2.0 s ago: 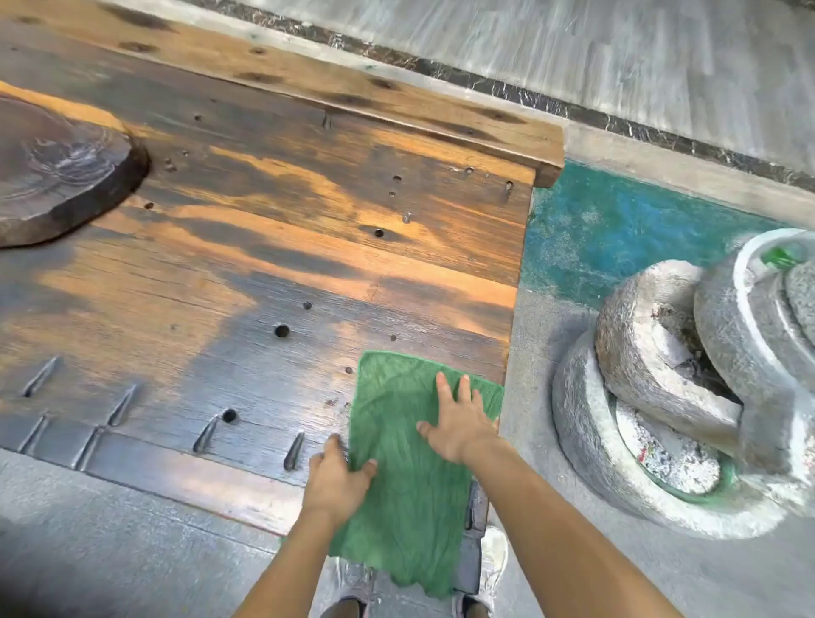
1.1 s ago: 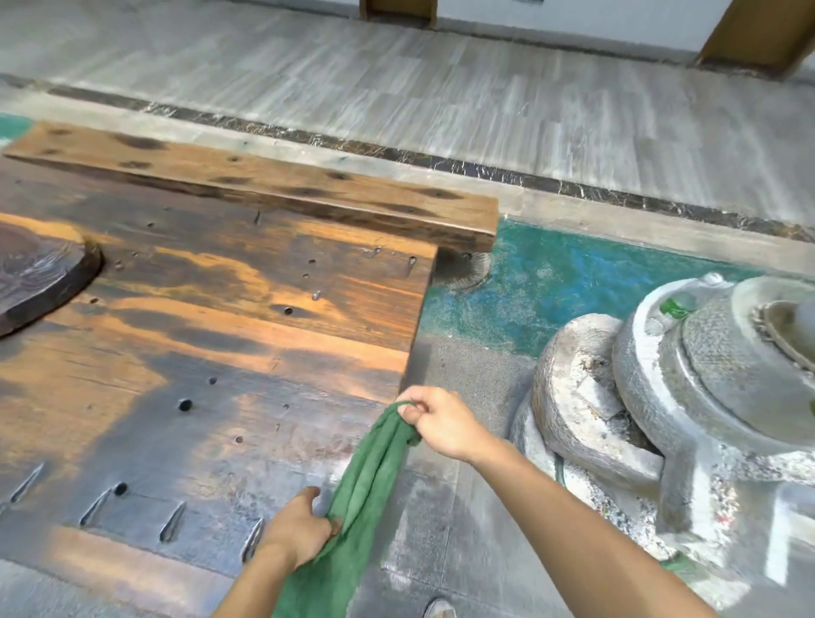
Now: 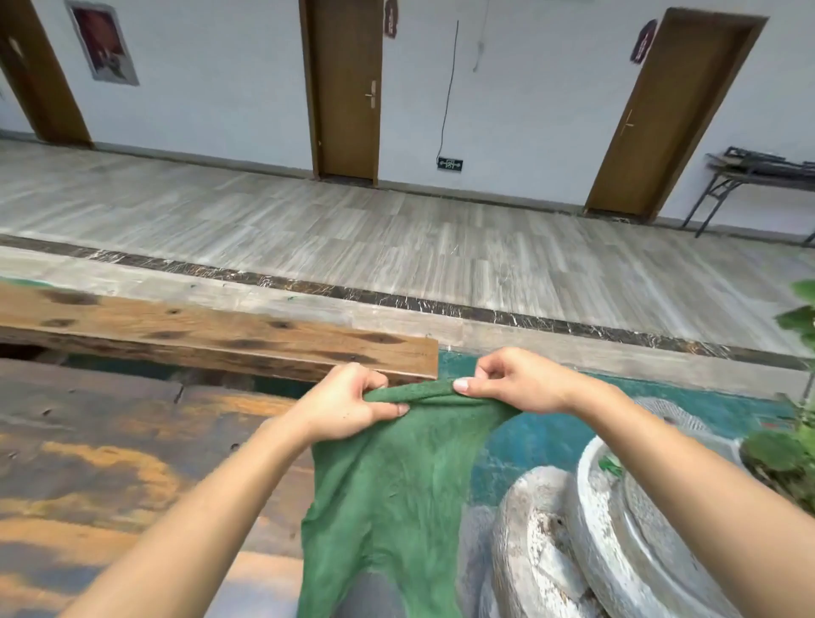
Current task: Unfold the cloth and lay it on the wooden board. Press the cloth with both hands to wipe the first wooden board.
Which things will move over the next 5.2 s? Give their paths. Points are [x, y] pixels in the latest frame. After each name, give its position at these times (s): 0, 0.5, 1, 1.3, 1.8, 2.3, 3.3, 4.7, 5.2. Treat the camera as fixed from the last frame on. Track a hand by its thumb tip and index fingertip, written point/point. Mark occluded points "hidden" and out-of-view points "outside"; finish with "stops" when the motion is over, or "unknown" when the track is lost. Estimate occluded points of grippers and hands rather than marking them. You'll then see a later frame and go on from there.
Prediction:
green cloth: [392, 491] [430, 316] [436, 292] [438, 272] [420, 250] [417, 290] [408, 347] [416, 358] [409, 355]
left hand: [404, 408]/[370, 412] [383, 301]/[381, 297] [398, 255]/[394, 249] [394, 249]/[395, 247] [387, 241]/[387, 240] [379, 303]/[384, 302] [394, 364]/[393, 370] [423, 361]/[407, 365] [412, 357]/[396, 361]
right hand: [453, 385]/[496, 394] [476, 283]/[497, 296] [497, 257]/[499, 257] [492, 249]/[490, 246] [464, 243]/[461, 241] [453, 301]/[449, 302] [400, 359]/[395, 365] [420, 356]/[406, 352] [411, 355]/[397, 349]

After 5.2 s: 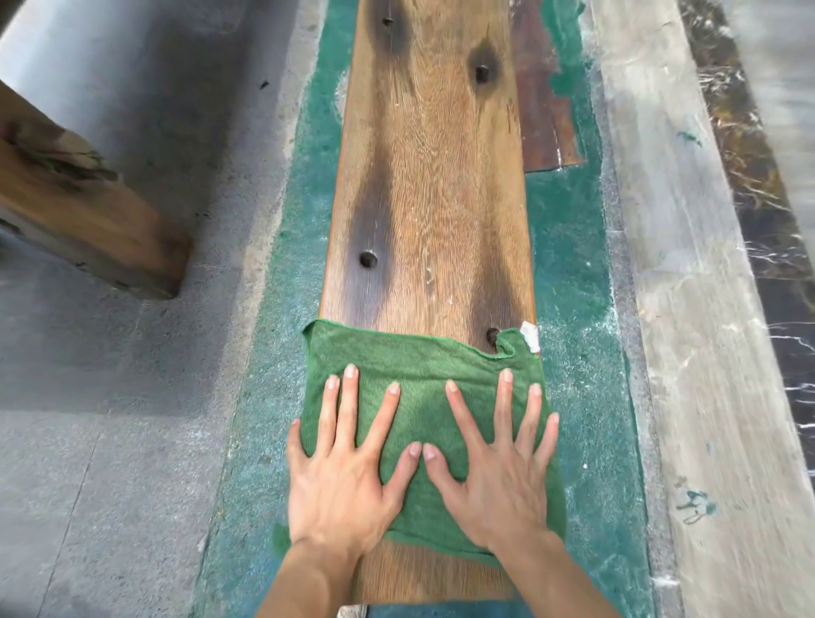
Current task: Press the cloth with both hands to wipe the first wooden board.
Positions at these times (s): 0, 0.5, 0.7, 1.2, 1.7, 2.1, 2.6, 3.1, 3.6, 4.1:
green cloth: [424, 433] [416, 356] [401, 354] [404, 298] [403, 263] [405, 229] [403, 191] [411, 157] [414, 126] [412, 95]
left hand: [411, 447]/[388, 386] [402, 365]/[382, 315] [385, 364]/[367, 316] [390, 308]/[373, 264] [388, 272]/[373, 228] [392, 236]/[377, 197] [390, 195]/[375, 161] [399, 159]/[382, 125] [401, 125]/[385, 98] [400, 97]/[385, 70]
right hand: [433, 445]/[457, 386] [423, 364]/[447, 312] [404, 363]/[430, 310] [407, 310]/[433, 266] [407, 269]/[433, 228] [410, 231]/[435, 197] [408, 191]/[431, 165] [414, 159]/[438, 129] [417, 127]/[442, 101] [415, 98]/[438, 74]

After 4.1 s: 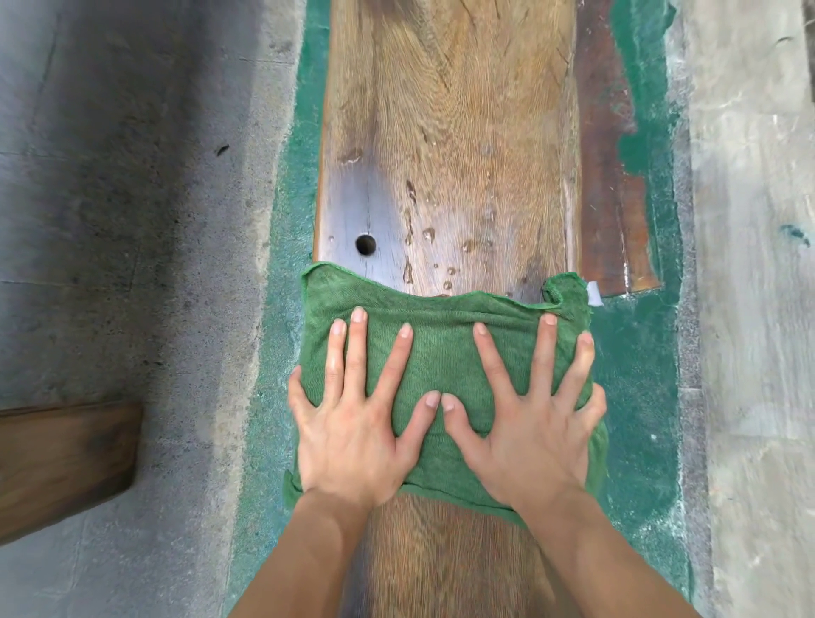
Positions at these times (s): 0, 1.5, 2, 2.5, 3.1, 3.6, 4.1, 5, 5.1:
green cloth: [446, 389] [454, 261] [456, 214] [455, 167] [459, 113] [458, 70] [461, 43] outside outside
left hand: [426, 396]/[399, 330] [435, 265]/[409, 207] [436, 216]/[410, 162] [437, 164]/[416, 110] [438, 110]/[415, 63] [439, 73]/[416, 24] [441, 37]/outside outside outside
right hand: [451, 396]/[487, 329] [460, 263]/[495, 207] [458, 221]/[491, 169] [460, 166]/[494, 121] [461, 117]/[493, 73] [461, 72]/[492, 31] [463, 47]/[494, 9] outside outside

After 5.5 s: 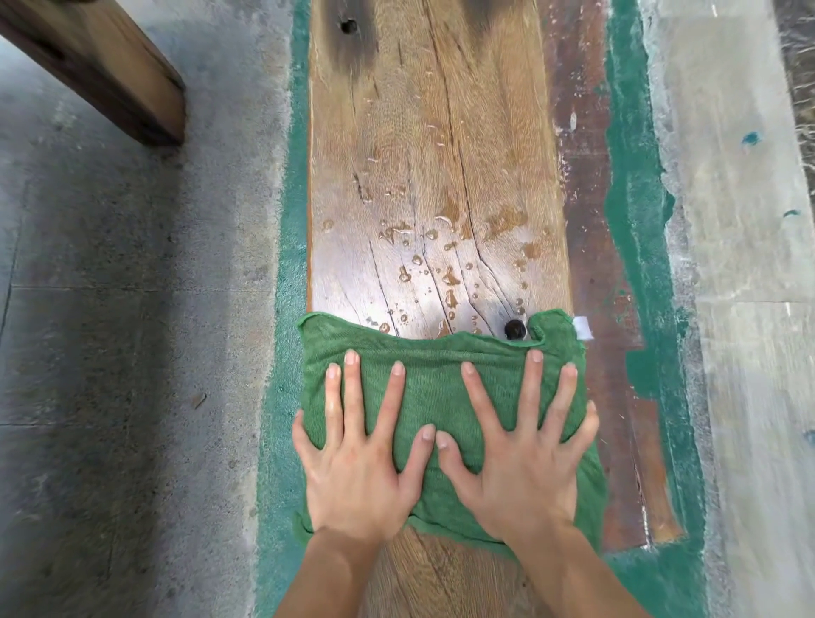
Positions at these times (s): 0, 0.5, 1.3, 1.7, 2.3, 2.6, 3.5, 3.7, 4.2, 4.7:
green cloth: [446, 427] [443, 374] [440, 321] [438, 289] [435, 263] [434, 249] [430, 152] [430, 117] [426, 50] [423, 11]
left hand: [422, 430]/[393, 370] [418, 378]/[389, 319] [413, 320]/[387, 269] [410, 289]/[386, 239] [409, 266]/[384, 214] [409, 247]/[387, 194] [407, 151]/[385, 110] [401, 117]/[381, 80] [399, 47]/[382, 9] [398, 7]/outside
right hand: [447, 429]/[477, 363] [443, 380]/[472, 318] [436, 323]/[463, 262] [433, 289]/[463, 231] [431, 270]/[457, 213] [434, 245]/[462, 195] [429, 151]/[458, 108] [424, 116]/[452, 72] [419, 51]/[452, 7] [417, 12]/outside

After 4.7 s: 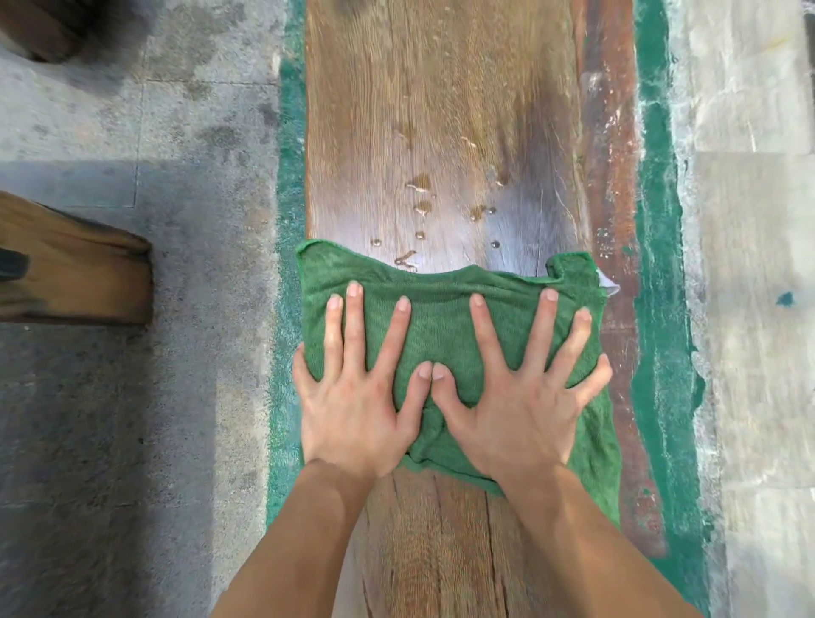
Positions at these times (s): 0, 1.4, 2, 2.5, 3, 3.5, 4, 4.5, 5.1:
green cloth: [452, 367] [448, 188] [443, 141] [440, 79] outside outside outside outside outside
left hand: [420, 363]/[397, 301] [414, 192]/[386, 140] [416, 142]/[392, 89] [414, 74]/[389, 22] outside outside outside outside outside
right hand: [444, 362]/[487, 295] [435, 186]/[471, 120] [434, 134]/[473, 79] [433, 79]/[470, 20] outside outside outside outside outside

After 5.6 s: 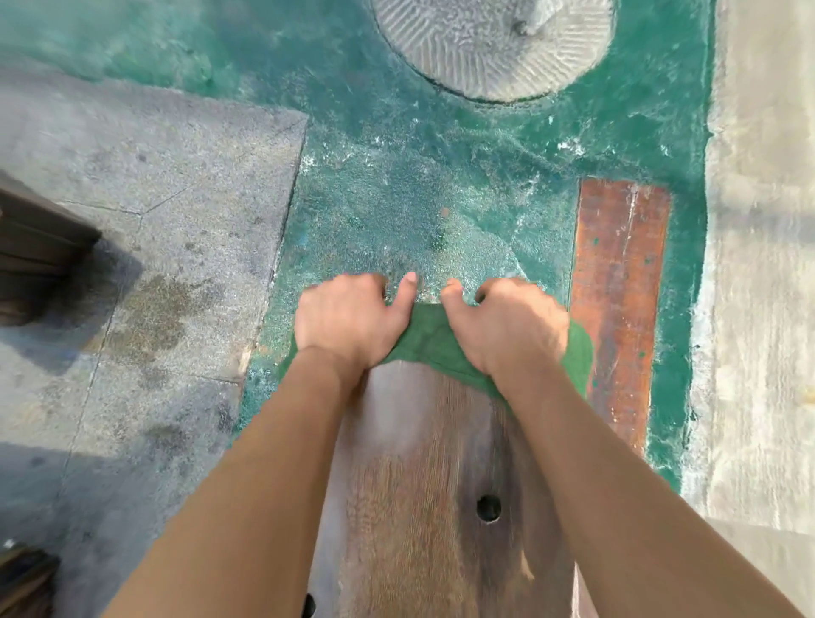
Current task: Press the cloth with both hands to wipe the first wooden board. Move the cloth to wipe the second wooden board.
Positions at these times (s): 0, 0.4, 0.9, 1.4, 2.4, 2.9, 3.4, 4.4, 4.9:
green cloth: [436, 339] [432, 432] [420, 466] [238, 90] hidden outside outside outside outside
left hand: [411, 277]/[368, 312] [390, 451]/[371, 384] [370, 386]/[343, 327] outside/[67, 47] unknown
right hand: [455, 278]/[483, 300] [448, 459]/[484, 393] [463, 445]/[496, 388] [347, 120]/[332, 121] unknown

